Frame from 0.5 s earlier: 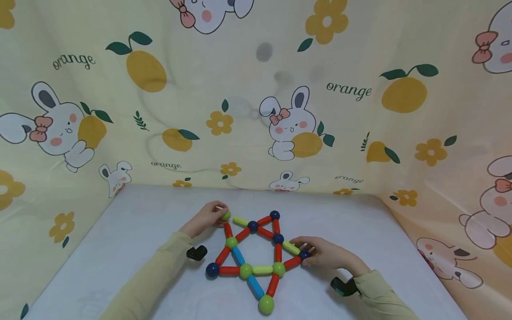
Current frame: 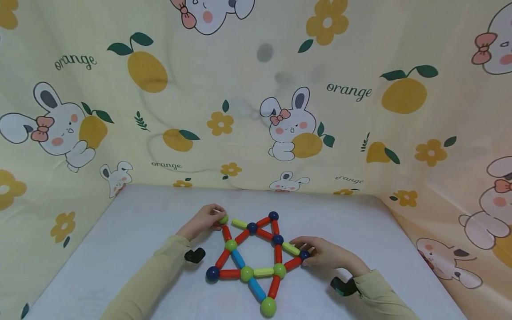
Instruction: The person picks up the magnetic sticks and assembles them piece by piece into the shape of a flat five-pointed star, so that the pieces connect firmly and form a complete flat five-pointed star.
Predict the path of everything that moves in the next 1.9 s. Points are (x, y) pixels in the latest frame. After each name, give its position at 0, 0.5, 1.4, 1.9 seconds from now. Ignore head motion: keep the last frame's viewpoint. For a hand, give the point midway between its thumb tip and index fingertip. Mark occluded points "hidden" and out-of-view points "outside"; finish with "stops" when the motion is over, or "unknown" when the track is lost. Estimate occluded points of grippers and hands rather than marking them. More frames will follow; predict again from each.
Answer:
left hand: (231, 213) (234, 214) (231, 222) (232, 223)

